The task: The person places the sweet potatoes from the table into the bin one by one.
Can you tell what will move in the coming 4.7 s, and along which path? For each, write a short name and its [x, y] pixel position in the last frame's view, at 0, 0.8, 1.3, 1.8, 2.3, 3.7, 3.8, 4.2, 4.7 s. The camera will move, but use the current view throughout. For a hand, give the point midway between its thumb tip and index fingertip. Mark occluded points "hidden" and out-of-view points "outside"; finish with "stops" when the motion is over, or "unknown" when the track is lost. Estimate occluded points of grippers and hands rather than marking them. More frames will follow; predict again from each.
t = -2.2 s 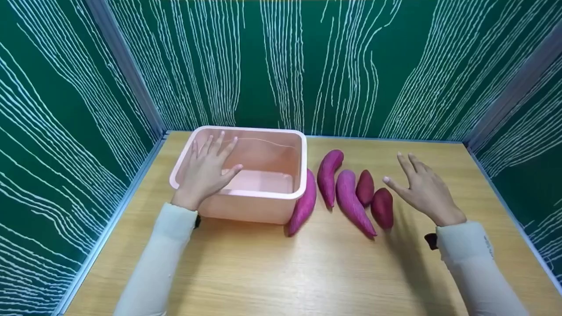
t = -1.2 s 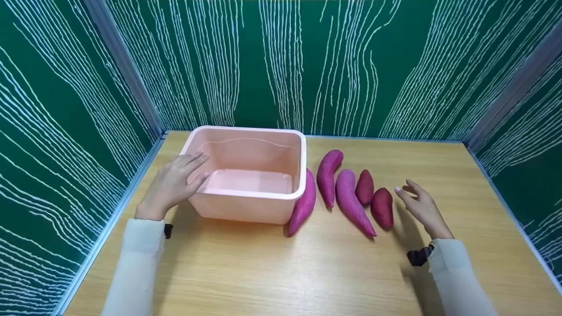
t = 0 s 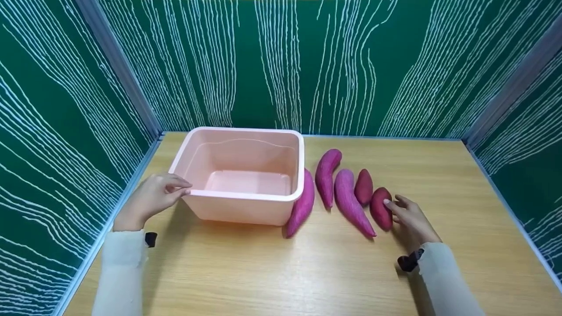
plump dark red sweet potato: [381, 208] [380, 208] [381, 208] [381, 209] [381, 209] [379, 197] [378, 196] [374, 188] [365, 179]
right hand: [402, 196] [395, 196] [396, 197] [397, 196] [396, 196] [397, 187] [396, 186] [392, 177] [383, 168]

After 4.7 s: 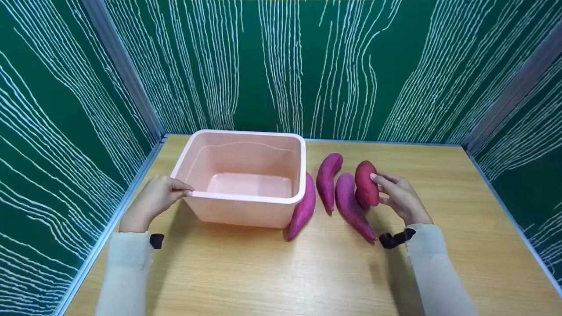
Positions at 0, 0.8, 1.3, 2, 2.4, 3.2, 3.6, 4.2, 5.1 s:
plump dark red sweet potato: [366, 183] [352, 173] [342, 170] [331, 165] [325, 161] [312, 154] [305, 151] [292, 148] [274, 143]
right hand: [384, 172] [367, 162] [358, 159] [347, 154] [340, 150] [325, 144] [317, 141] [303, 138] [287, 134]

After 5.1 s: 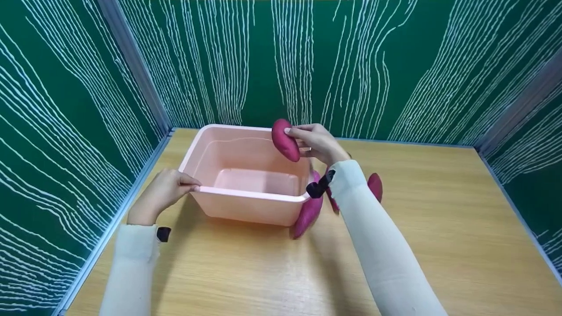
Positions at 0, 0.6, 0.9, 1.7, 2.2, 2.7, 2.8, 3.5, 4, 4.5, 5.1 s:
plump dark red sweet potato: [284, 140] [279, 141] [276, 143] [230, 178] stops
right hand: [297, 131] [291, 132] [292, 133] [297, 133] [310, 132] [333, 138] [339, 140] [367, 155] [381, 167] [395, 175] [397, 187]

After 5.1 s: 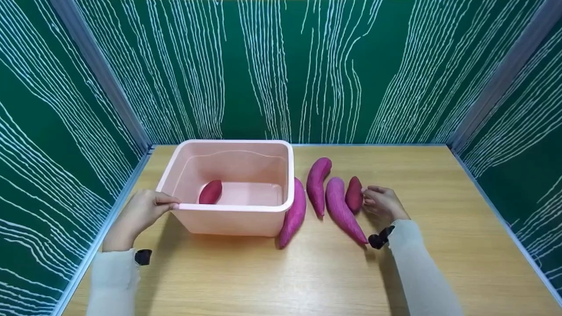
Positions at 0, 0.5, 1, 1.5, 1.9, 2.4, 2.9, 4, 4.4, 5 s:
small tapered dark red sweet potato: [354, 195] [354, 195] [352, 194] [353, 194] [353, 194] [353, 195] [353, 193] [349, 179] [342, 172] [328, 163]
right hand: [376, 187] [370, 189] [367, 190] [367, 191] [367, 191] [368, 192] [369, 189] [365, 173] [358, 166] [343, 157]

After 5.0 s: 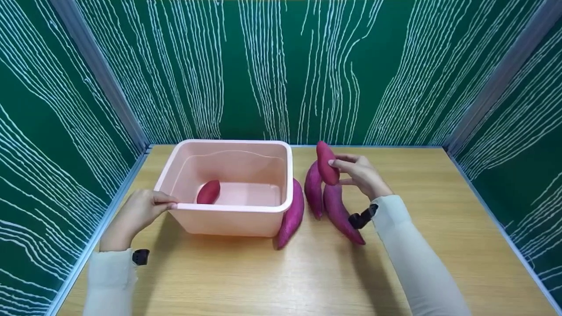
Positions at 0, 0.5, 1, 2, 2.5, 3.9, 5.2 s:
small tapered dark red sweet potato: [328, 163] [313, 159] [299, 156] [275, 152] [262, 150] [252, 150] [252, 191]
right hand: [342, 158] [327, 154] [311, 150] [288, 146] [275, 144] [266, 146] [267, 148]

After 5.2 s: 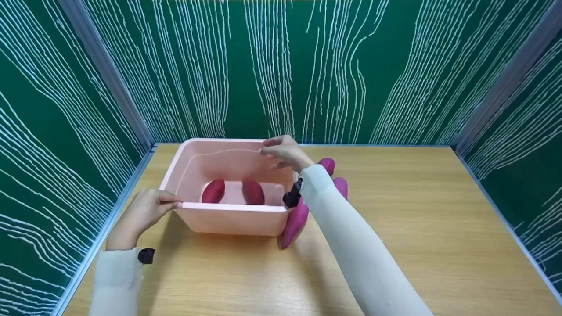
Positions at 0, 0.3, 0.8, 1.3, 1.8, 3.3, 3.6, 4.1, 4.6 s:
right hand: [272, 147] [272, 147] [273, 146] [277, 143] [285, 140] [314, 161] [317, 168] [319, 177] [318, 185]

